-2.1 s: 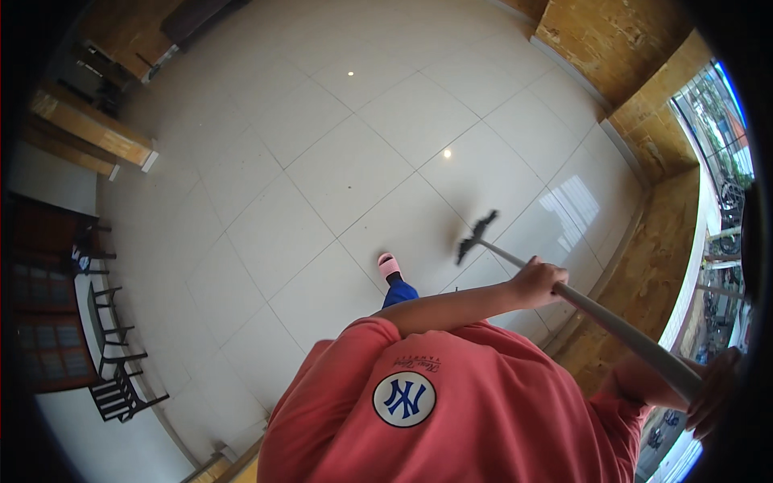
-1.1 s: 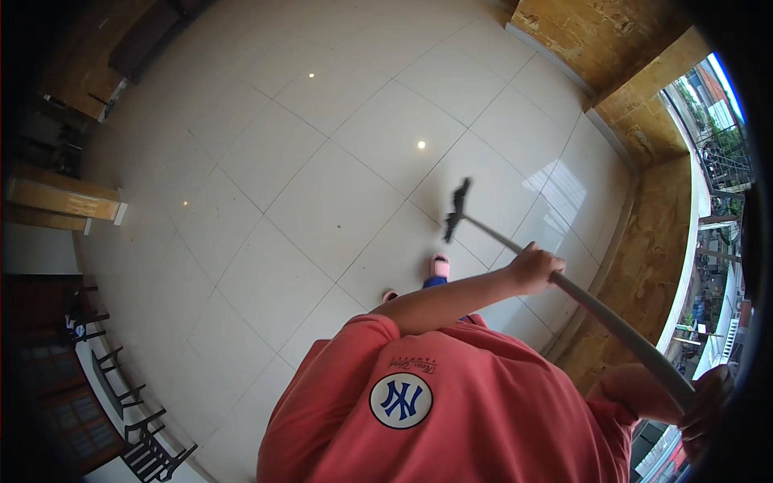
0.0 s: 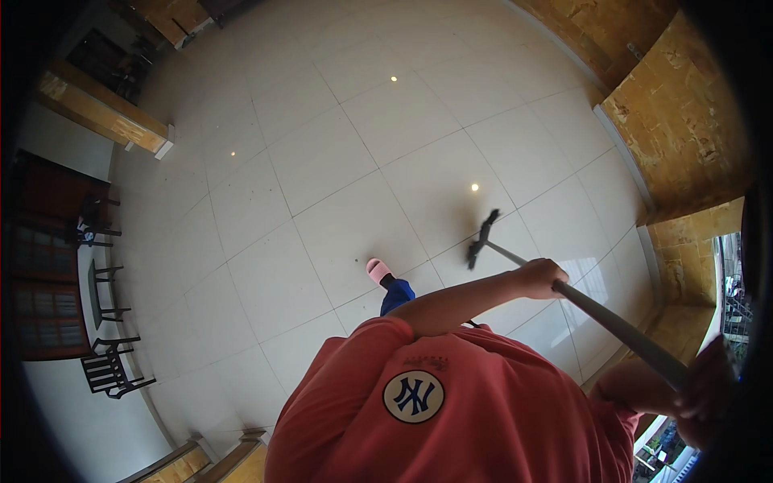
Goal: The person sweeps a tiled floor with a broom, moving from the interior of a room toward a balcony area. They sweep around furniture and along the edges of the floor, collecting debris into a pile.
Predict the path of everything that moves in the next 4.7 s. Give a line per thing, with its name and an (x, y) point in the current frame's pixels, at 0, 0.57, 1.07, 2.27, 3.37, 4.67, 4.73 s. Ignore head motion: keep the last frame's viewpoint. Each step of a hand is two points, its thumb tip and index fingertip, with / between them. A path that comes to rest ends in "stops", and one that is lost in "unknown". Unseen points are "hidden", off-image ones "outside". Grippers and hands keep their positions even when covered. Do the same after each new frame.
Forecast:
broom with gray handle and black bristles: (522, 262) (351, 205) (414, 123) (297, 188) (399, 250) (362, 330) (349, 344)
left hand: (559, 292)/(549, 286) (358, 220)/(358, 217) (464, 157)/(454, 158) (331, 206)/(333, 213) (390, 252)/(406, 256) (343, 309)/(350, 314) (331, 322)/(340, 325)

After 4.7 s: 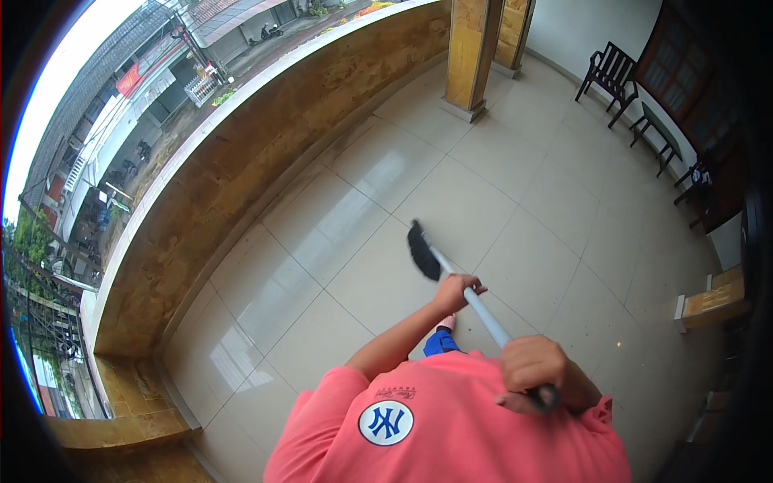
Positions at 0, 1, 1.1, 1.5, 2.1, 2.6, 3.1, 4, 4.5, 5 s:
broom with gray handle and black bristles: (472, 297) (481, 209) (484, 203) (392, 230) (363, 193) (337, 195) (347, 159) (371, 117) (379, 74) (357, 74)
left hand: (487, 290)/(477, 290) (489, 214)/(483, 217) (493, 211)/(487, 214) (409, 245)/(408, 243) (400, 208)/(397, 208) (383, 204)/(383, 204) (379, 172)/(377, 179) (389, 146)/(389, 147) (409, 100)/(404, 104) (386, 98)/(385, 101)
right hand: (503, 400)/(531, 391) (547, 274)/(565, 251) (617, 256)/(617, 232) (498, 169)/(509, 188) (484, 140)/(500, 146) (281, 210)/(307, 205) (403, 55)/(423, 72) (407, 46)/(421, 54) outside/(440, 7) (326, 54)/(339, 44)

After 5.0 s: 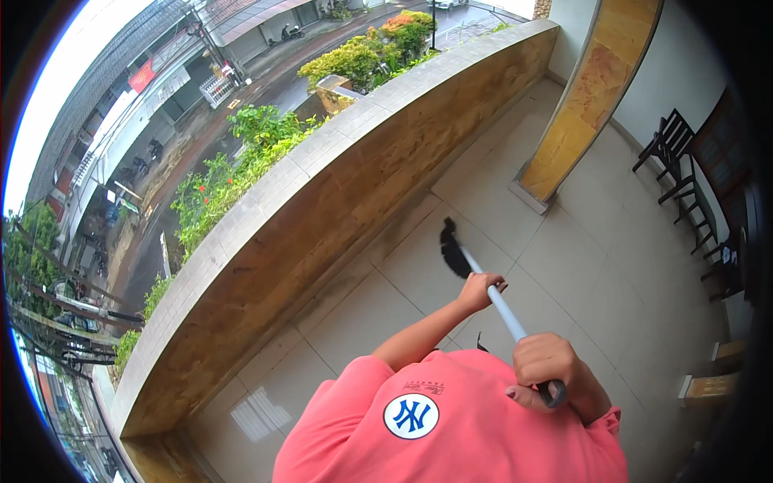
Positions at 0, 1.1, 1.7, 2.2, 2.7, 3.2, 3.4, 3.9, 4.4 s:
broom with gray handle and black bristles: (496, 296) (570, 213) (541, 195) (570, 166) (539, 111) (521, 113) (520, 109) (523, 91) (549, 75)
left hand: (505, 285)/(501, 286) (569, 236)/(563, 232) (530, 213)/(526, 214) (564, 196)/(559, 197) (547, 144)/(539, 145) (529, 141)/(519, 143) (531, 130)/(521, 134) (526, 126)/(520, 127) (555, 100)/(548, 103)
right hand: (507, 391)/(539, 384) (680, 287)/(687, 282) (619, 201)/(623, 198) (685, 130)/(687, 149) (576, 87)/(589, 91) (535, 81)/(548, 91) (520, 96)/(530, 94) (564, 43)/(568, 53) (567, 46)/(574, 53)

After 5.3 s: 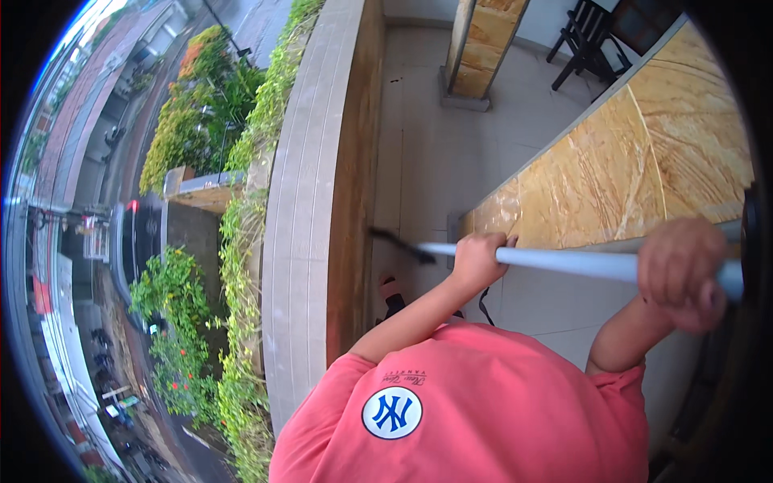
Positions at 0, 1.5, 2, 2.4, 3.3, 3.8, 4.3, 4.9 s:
broom with gray handle and black bristles: (508, 256) (471, 93) (501, 57) (491, 40) outside outside outside outside
left hand: (513, 241)/(497, 251) (471, 127)/(466, 128) (497, 98)/(494, 99) (505, 79)/(501, 82) (452, 36)/(448, 37) (442, 4)/(438, 8) (435, 12)/(431, 17) (446, 6)/(443, 9)
right hand: (696, 283)/(685, 283) (516, 13)/(531, 32) outside/(588, 7) outside outside outside outside outside

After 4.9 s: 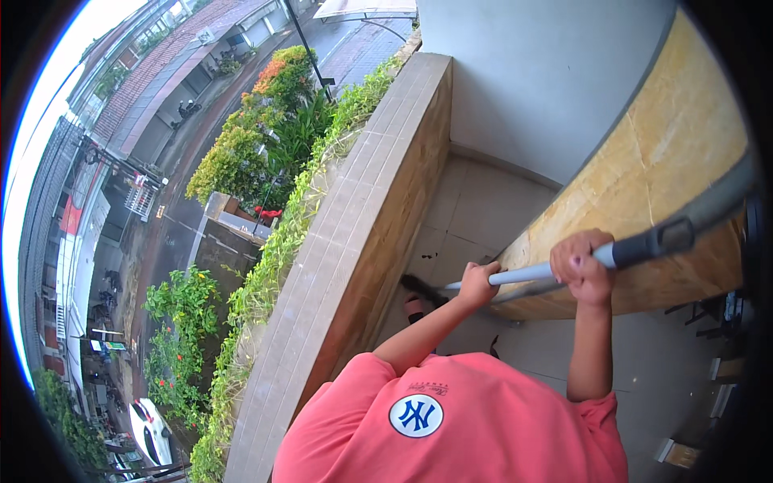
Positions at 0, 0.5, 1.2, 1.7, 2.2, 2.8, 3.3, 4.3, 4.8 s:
broom with gray handle and black bristles: (499, 278) (510, 193) (498, 160) (526, 110) (545, 115) (545, 112) (543, 119) (598, 135) (643, 161)
left hand: (504, 274)/(497, 277) (529, 213)/(517, 219) (510, 196)/(510, 190) (533, 152)/(529, 151) (549, 156)/(548, 156) (544, 151)/(544, 151) (540, 159)/(534, 159) (587, 173)/(584, 173) (625, 198)/(622, 196)
right hand: (573, 260)/(585, 271) (617, 133)/(635, 162) (586, 84)/(593, 102) (573, 30)/(580, 41) (559, 48)/(562, 58) (572, 65)/(571, 72) (598, 88)/(594, 93) (640, 106)/(636, 112) (712, 151)/(706, 155)

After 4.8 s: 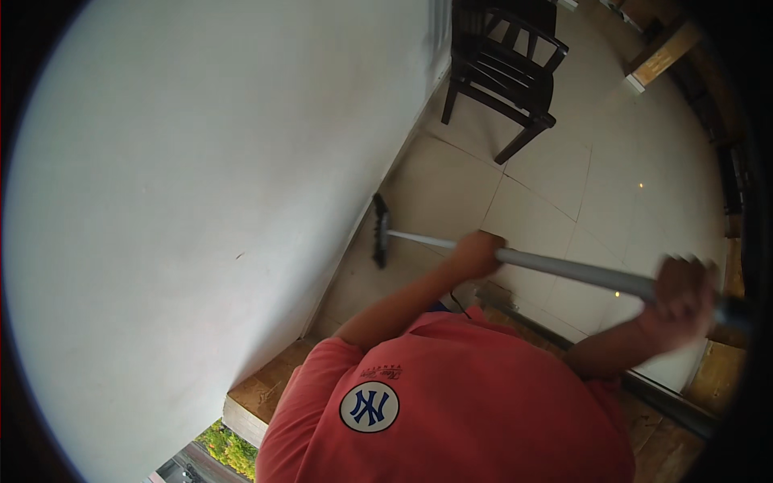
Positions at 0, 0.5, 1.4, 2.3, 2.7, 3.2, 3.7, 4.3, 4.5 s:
broom with gray handle and black bristles: (507, 256) (561, 235) (511, 159) (551, 181) (621, 188) (630, 209) (677, 220) (655, 185) (680, 210)
left hand: (504, 257)/(495, 256) (556, 251)/(544, 246) (493, 193)/(495, 188) (519, 220)/(513, 215) (601, 219)/(592, 213) (601, 231)/(596, 229) (638, 257)/(636, 251) (632, 210)/(626, 202) (649, 242)/(646, 236)
right hand: (710, 283)/(693, 304) (681, 303)/(667, 315) (671, 226)/(649, 240) (676, 198)/(669, 214) (685, 211)/(687, 232) (687, 217)/(688, 231) unknown

